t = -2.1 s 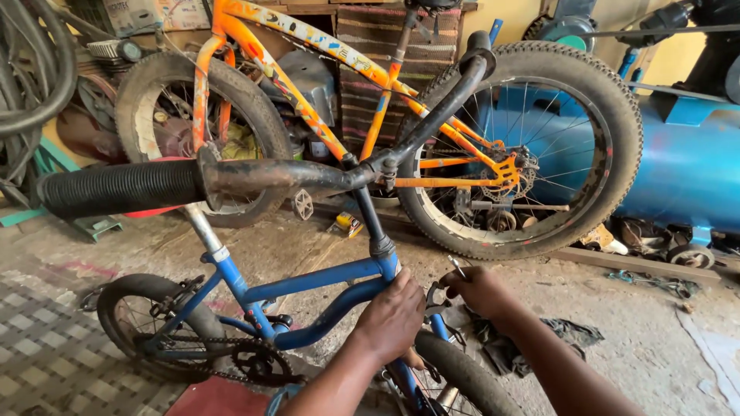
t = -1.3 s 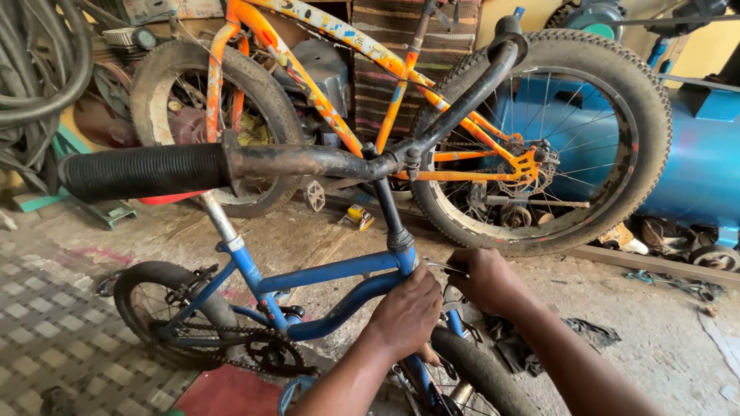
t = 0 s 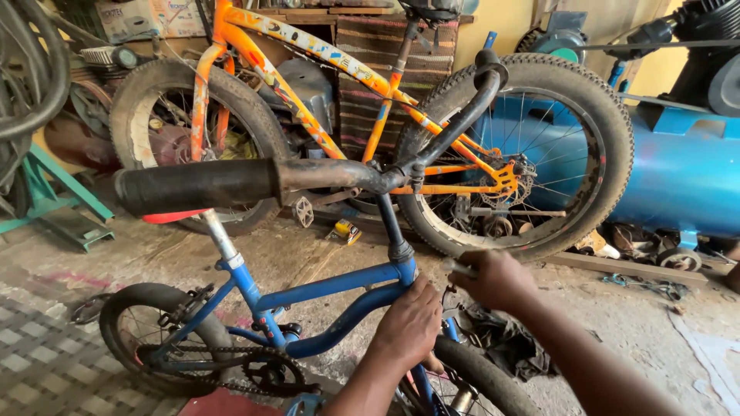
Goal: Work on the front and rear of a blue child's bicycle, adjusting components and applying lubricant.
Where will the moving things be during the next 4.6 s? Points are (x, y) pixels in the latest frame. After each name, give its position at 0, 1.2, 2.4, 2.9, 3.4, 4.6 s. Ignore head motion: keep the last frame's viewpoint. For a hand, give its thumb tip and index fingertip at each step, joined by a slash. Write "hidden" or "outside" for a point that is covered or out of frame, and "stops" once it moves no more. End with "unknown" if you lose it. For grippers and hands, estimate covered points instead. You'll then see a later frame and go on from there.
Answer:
blue child's bicycle with red saddle: (324, 305) (322, 308) (221, 383) (221, 383) (221, 383) (377, 328)
small silver wrench: (460, 268) (509, 180) hidden hidden hidden (494, 309)
left hand: (438, 325)/(428, 304) (447, 321)/(435, 311) outside unknown
right hand: (452, 274)/(463, 271) (494, 193)/(491, 207) unknown

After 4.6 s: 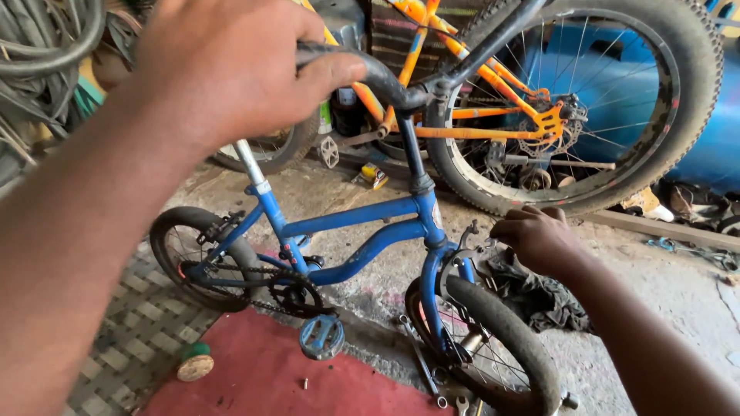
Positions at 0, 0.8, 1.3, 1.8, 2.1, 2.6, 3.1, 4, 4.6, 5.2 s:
blue child's bicycle with red saddle: (341, 235) (333, 233) (333, 232) (337, 241) (346, 240) (365, 232) (337, 233) (334, 237) (333, 239) (340, 239)
small silver wrench: (495, 242) (481, 254) (480, 202) (475, 257) (481, 218) hidden hidden (450, 243) (440, 262) (452, 260)
left hand: (358, 83)/(316, 45) (330, 84)/(279, 55) (356, 83)/(308, 62) (373, 98)/(345, 45) (393, 93)/(383, 14) (431, 134)/outside (445, 294)/(419, 278) (452, 312)/(424, 285) (456, 318)/(426, 281) (467, 322)/(434, 280)
right hand: (499, 237)/(490, 236) (484, 247)/(488, 254) (480, 211)/(485, 201) (482, 256)/(475, 248) (489, 229)/(479, 219) (466, 250)/(466, 251) (455, 256)/(458, 252) (466, 270)/(450, 253) (457, 262)/(459, 261) (460, 258)/(468, 261)

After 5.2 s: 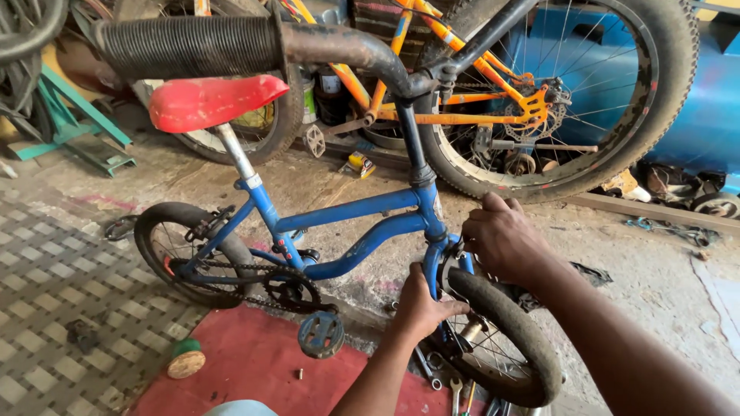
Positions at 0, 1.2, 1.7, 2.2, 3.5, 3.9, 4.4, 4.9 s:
blue child's bicycle with red saddle: (338, 229) (330, 238) (323, 233) (351, 239) (503, 225) (509, 226) (505, 227) (502, 235)
small silver wrench: (461, 244) outside hidden hidden (465, 381) stops
left hand: (471, 306)/(436, 267) (462, 271)/(431, 255) (226, 172)/(197, 173) (260, 180)/(251, 176) (436, 193)/(426, 190) stops
right hand: (464, 243)/(473, 246) outside/(365, 20) unknown

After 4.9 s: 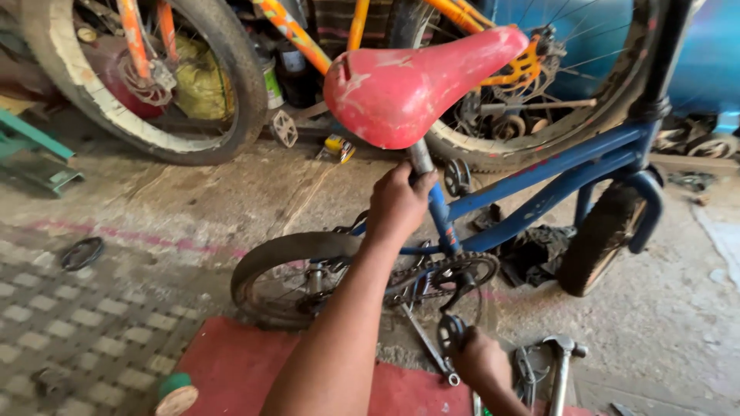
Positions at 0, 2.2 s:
left hand: (436, 172)/(421, 169) (366, 282)/(342, 237)
right hand: (452, 340)/(468, 338) (436, 29)/outside

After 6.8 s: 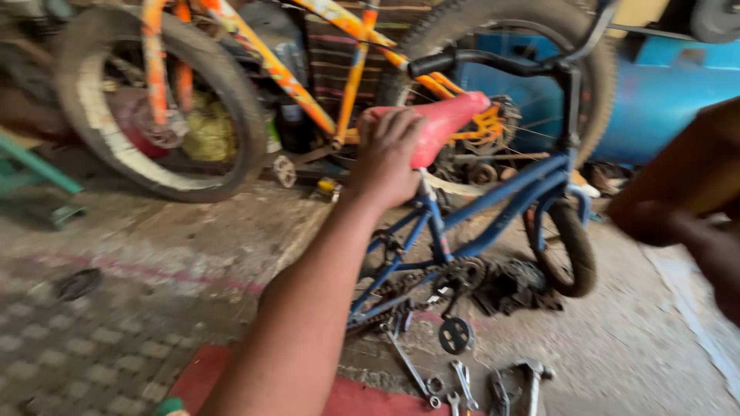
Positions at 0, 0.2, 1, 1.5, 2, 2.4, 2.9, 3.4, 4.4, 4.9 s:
blue child's bicycle with red saddle: (486, 214) (465, 231) (478, 223) (482, 229) (482, 229) (472, 231) (485, 214) (481, 223) (475, 219) (476, 217)
amber oil bottle with black nozzle: hidden (515, 129) (441, 82) (443, 82) (444, 83) (445, 129) (447, 233) (444, 231) (435, 223) (435, 221)
left hand: (413, 169)/(420, 118) (404, 171)/(415, 124) (394, 202)/(382, 154) (341, 295)/(325, 258) (347, 289)/(330, 254) (356, 288)/(345, 254) (362, 295)/(348, 259) stops

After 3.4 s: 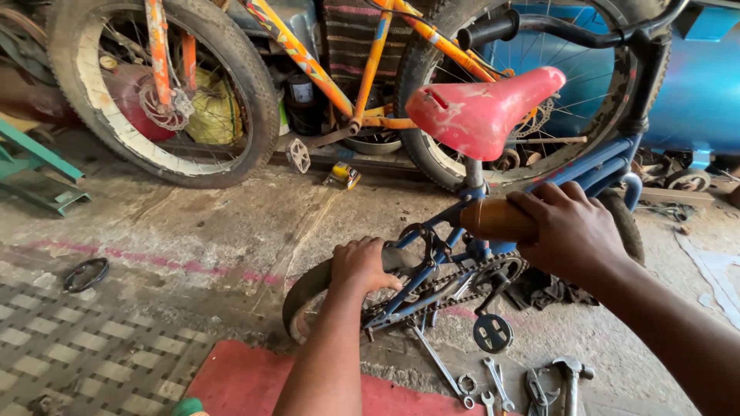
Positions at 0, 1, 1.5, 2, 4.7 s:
blue child's bicycle with red saddle: (532, 208) (525, 203) (526, 202) (523, 202) (529, 229)
amber oil bottle with black nozzle: (499, 220) (489, 211) (490, 209) (488, 209) hidden
left hand: (400, 289)/(379, 243) (397, 288)/(377, 245) (397, 288)/(378, 246) (395, 283)/(377, 250) (431, 148)/(452, 87)
right hand: (526, 245)/(513, 194) (515, 232)/(502, 188) (515, 229)/(504, 184) (513, 231)/(501, 186) outside

